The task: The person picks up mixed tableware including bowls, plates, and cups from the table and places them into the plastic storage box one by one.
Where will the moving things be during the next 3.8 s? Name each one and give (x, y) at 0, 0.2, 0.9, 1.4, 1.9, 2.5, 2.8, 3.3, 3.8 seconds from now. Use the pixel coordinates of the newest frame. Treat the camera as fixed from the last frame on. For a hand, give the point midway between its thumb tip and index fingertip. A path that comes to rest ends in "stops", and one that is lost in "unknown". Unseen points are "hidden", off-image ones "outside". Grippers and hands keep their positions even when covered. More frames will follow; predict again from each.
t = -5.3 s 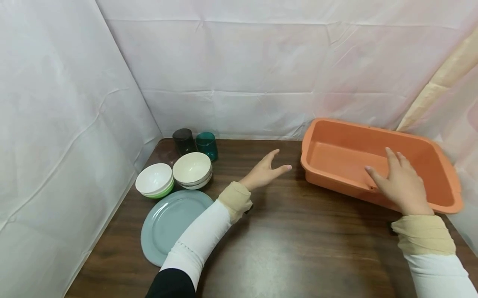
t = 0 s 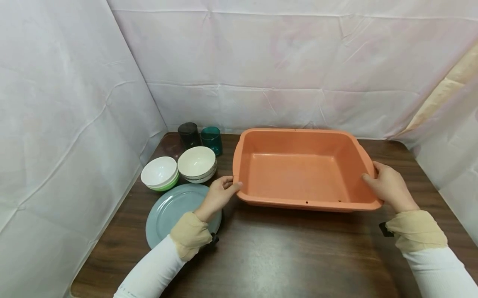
gray-blue plate: (182, 217) (182, 217) (182, 217) (182, 217) (183, 220) (183, 219) (181, 218) (182, 216) (189, 200)
left hand: (238, 181) (227, 175) (150, 194) (148, 208) (152, 219) (149, 216) (145, 207) (147, 199) (152, 184)

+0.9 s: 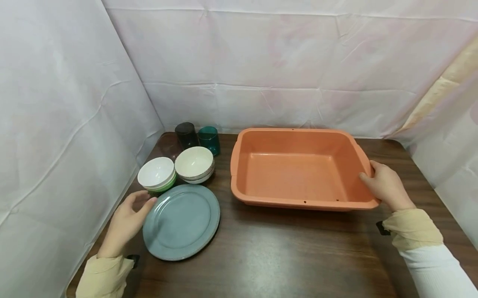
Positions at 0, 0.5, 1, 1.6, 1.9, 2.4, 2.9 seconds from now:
gray-blue plate: (181, 221) (181, 221) (181, 221) (181, 221) (179, 219) (180, 217) (187, 202)
left hand: (147, 195) (145, 209) (150, 220) (147, 218) (142, 208) (145, 200) (149, 186)

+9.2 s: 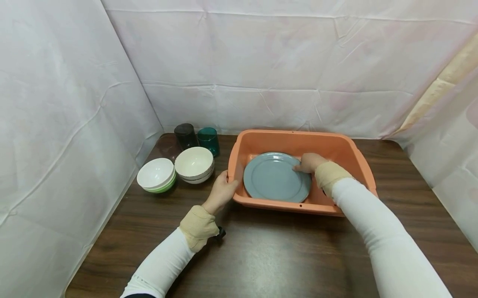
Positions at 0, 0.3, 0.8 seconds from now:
right hand: (299, 171) (299, 170) (297, 161)

